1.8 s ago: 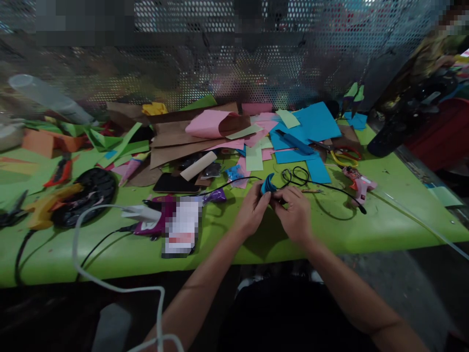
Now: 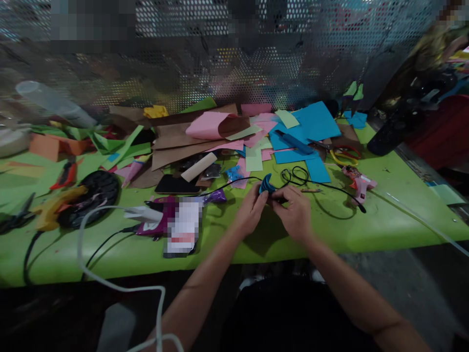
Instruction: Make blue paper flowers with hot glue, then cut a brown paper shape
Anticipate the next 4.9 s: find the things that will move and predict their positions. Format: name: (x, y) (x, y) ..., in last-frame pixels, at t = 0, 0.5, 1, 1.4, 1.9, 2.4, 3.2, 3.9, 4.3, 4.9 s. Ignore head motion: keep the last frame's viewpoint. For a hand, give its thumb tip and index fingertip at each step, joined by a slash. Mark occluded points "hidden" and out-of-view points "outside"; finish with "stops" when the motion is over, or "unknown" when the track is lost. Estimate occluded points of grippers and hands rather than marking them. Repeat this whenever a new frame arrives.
blue paper flower: (267, 185) (263, 184) (264, 186) (263, 185) (266, 188) (264, 186) (266, 185) (258, 182) (258, 183) (255, 171)
pink hot glue gun: (361, 182) (361, 182) (361, 182) (361, 182) (361, 182) (361, 182) (361, 182) (361, 182) (363, 183) (376, 182)
left hand: (267, 190)/(270, 190) (263, 188)/(267, 183) (263, 188)/(269, 183) (262, 187)/(266, 183) (265, 189)/(268, 192) (263, 187)/(267, 189) (264, 189)/(269, 187) (259, 187)/(262, 183) (260, 187)/(262, 183) (253, 179)/(259, 180)
right hand: (271, 197)/(271, 202) (279, 199)/(274, 198) (276, 198)/(269, 197) (279, 192)/(277, 192) (274, 193)/(275, 195) (275, 192)/(275, 195) (278, 196)/(271, 198) (361, 188)/(361, 183) (353, 192)/(367, 187) (375, 193)/(385, 183)

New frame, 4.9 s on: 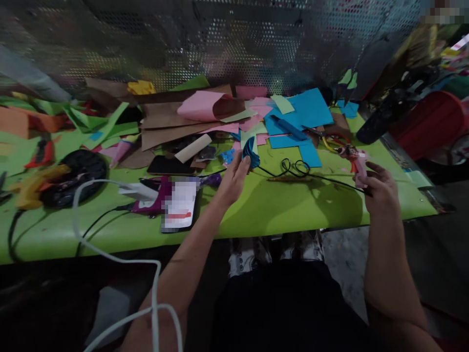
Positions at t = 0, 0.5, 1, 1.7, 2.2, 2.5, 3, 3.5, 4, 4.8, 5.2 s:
pink hot glue gun: (359, 164) (331, 149) (284, 131) (289, 140) (288, 144) (288, 144) (288, 145) (290, 145) stops
left hand: (249, 158)/(253, 162) (254, 149)/(257, 154) (246, 148)/(249, 153) (255, 154)/(255, 154) (256, 155)/(255, 153) (256, 155)/(256, 153) (255, 155)/(256, 153) (255, 155)/(256, 154) (255, 155)/(256, 153) (250, 155)/(254, 155) (250, 154)/(254, 154)
right hand: (357, 176)/(367, 167) (329, 176)/(325, 161) (292, 152)/(291, 154) (290, 158)/(286, 160) (287, 160)/(282, 159) (287, 161)/(283, 161) (287, 160)/(281, 159) (288, 159)/(283, 160) stops

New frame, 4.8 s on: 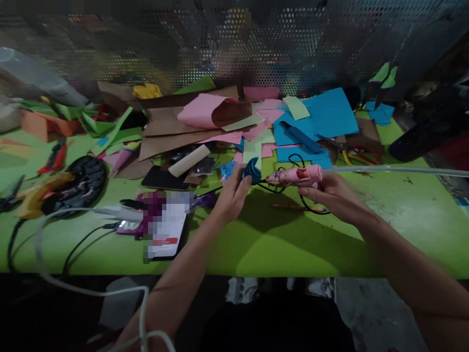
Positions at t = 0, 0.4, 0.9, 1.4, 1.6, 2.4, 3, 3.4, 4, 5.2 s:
pink hot glue gun: (301, 178) (303, 177) (301, 176) (302, 178) (299, 180) (301, 179) (305, 175) (311, 169) (381, 184) (353, 195)
right hand: (295, 189)/(292, 188) (297, 188)/(291, 186) (295, 188)/(289, 184) (295, 191)/(288, 188) (294, 193)/(288, 190) (294, 190)/(292, 192) (299, 187)/(292, 181) (302, 181)/(303, 180) (370, 182)/(369, 197) (259, 186)/(258, 189)

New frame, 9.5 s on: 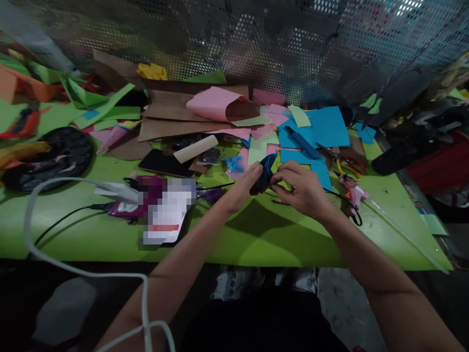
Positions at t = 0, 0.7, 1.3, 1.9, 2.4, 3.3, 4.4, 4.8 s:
blue paper flower: (265, 172) (263, 172) (265, 175) (266, 177) (267, 177) (274, 170) (280, 166) (280, 165)
right hand: (274, 184)/(271, 186) (275, 181)/(274, 183) (275, 180)/(275, 177) (272, 185)/(274, 187) (273, 187)/(274, 190) (275, 182)/(282, 186) (272, 177)/(281, 180) (269, 177)/(276, 176)

